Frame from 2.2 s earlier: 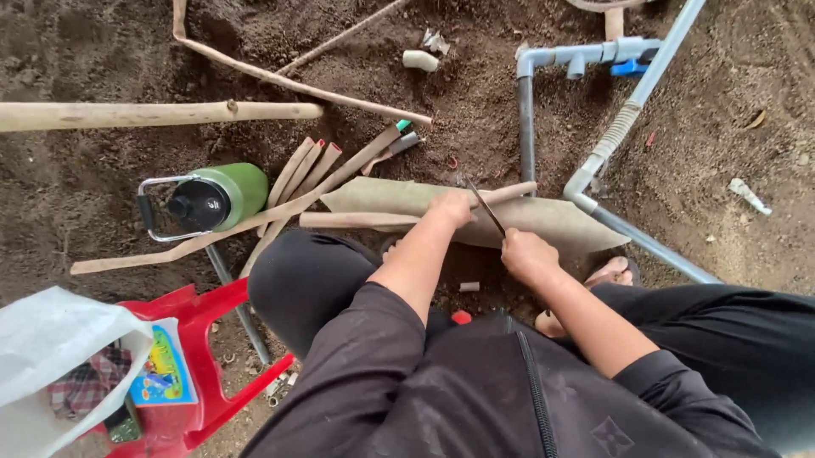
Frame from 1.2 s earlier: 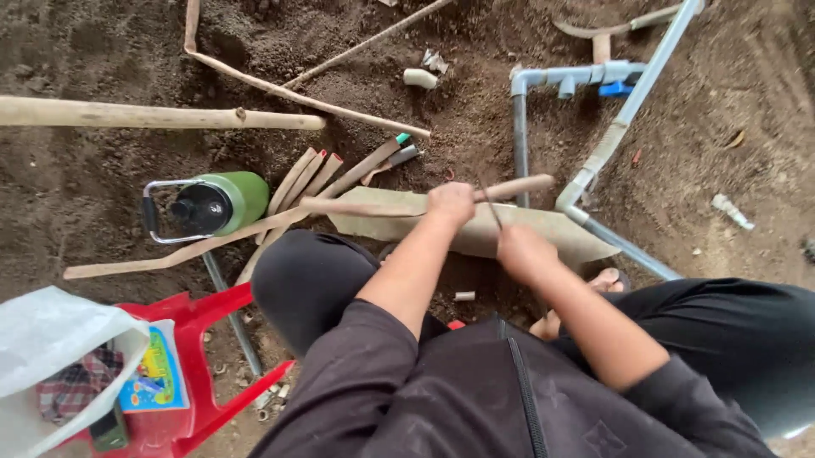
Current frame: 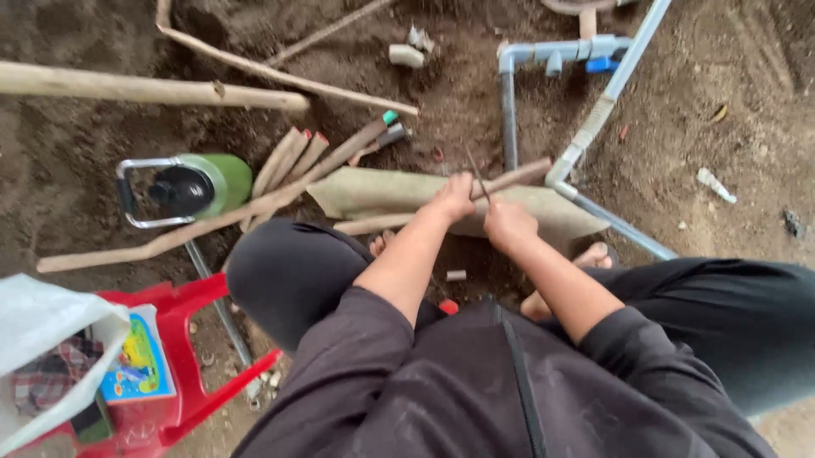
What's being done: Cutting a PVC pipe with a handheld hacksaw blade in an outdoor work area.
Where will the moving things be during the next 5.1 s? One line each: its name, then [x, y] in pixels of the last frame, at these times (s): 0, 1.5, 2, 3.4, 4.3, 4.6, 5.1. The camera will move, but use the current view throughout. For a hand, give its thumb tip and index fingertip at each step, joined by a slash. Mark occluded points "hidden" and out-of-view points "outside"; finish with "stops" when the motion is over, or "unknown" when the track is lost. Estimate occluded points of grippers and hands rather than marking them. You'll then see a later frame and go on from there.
long beige PVC pipe: [446, 206] [388, 212] [396, 214] [378, 210] [395, 206] [403, 194] [411, 203]
hacksaw blade: [480, 181] [463, 187] [459, 197] [453, 200] [468, 195] [472, 193] [481, 190]
left hand: [468, 206]/[465, 191] [428, 192]/[425, 193] [428, 199]/[428, 203] [424, 191]/[421, 193] [436, 190]/[437, 195] [441, 187]/[440, 189] [456, 179]/[455, 184]
right hand: [491, 213]/[496, 216] [471, 217]/[472, 224] [472, 227]/[472, 233] [473, 228]/[474, 235] [479, 224]/[479, 229] [485, 229]/[486, 234] [497, 230]/[496, 233]

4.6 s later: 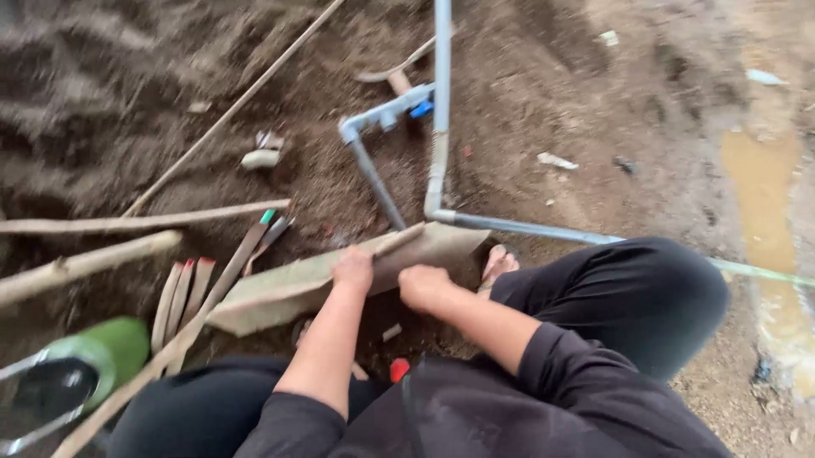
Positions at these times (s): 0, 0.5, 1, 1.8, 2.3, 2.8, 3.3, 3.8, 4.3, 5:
long beige PVC pipe: [329, 280] [338, 286] [338, 281] [337, 283] [342, 279] [351, 282] [348, 294] [349, 291] [361, 281] [365, 273]
hacksaw blade: [387, 258] [392, 254] [396, 256] [396, 257] [396, 256] [393, 251] [399, 271] [393, 261] [401, 260] [399, 249]
left hand: [362, 261]/[362, 263] [372, 250]/[374, 254] [373, 253]/[371, 257] [376, 253]/[372, 258] [383, 251]/[377, 256] [381, 258]/[381, 262] [376, 262]/[374, 263] [371, 267]/[371, 270] [384, 256]/[384, 257] [380, 253]/[381, 254]
right hand: [410, 286]/[414, 291] [419, 284]/[421, 286] [420, 279]/[425, 280] [423, 278]/[428, 281] [423, 285]/[427, 286] [415, 278]/[419, 281] [421, 288]/[425, 292] [414, 285]/[416, 287] [429, 288]/[430, 286] [420, 278]/[426, 280]

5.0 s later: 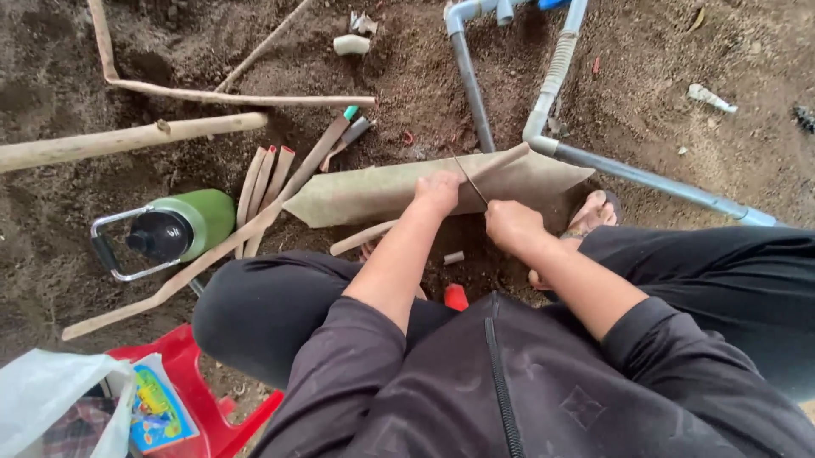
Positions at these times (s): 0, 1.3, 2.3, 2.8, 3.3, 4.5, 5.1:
long beige PVC pipe: [430, 204] [429, 202] [429, 197] [421, 201] [410, 202] [341, 193] [375, 202]
hacksaw blade: [472, 183] [461, 178] [473, 184] [476, 183] [466, 186] [442, 176] [437, 186]
left hand: [449, 185]/[450, 186] [443, 185]/[446, 187] [448, 188]/[445, 188] [457, 183]/[452, 181] [441, 179]/[434, 178] [401, 175]/[401, 176] [414, 195]/[402, 196]
right hand: [490, 218]/[496, 221] [477, 205]/[484, 207] [488, 214]/[498, 223] [489, 210]/[496, 219] [484, 215]/[492, 223] [469, 206]/[471, 213] [463, 218]/[467, 231]

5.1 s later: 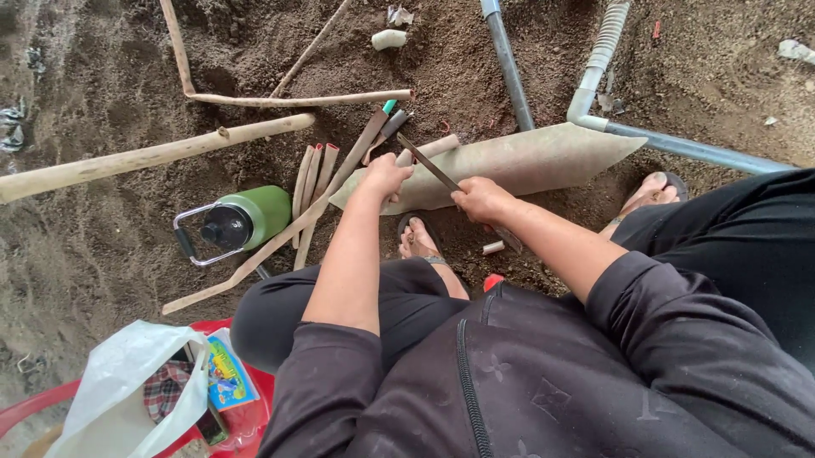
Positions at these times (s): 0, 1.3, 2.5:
long beige PVC pipe: [372, 182] [220, 216] [264, 204]
hacksaw blade: [430, 165] [414, 226] hidden
left hand: [410, 174]/[400, 176] [226, 161]/[233, 155] [292, 151]/[282, 140]
right hand: [456, 197]/[461, 210] [462, 242]/[453, 230] [451, 253]/[453, 247]

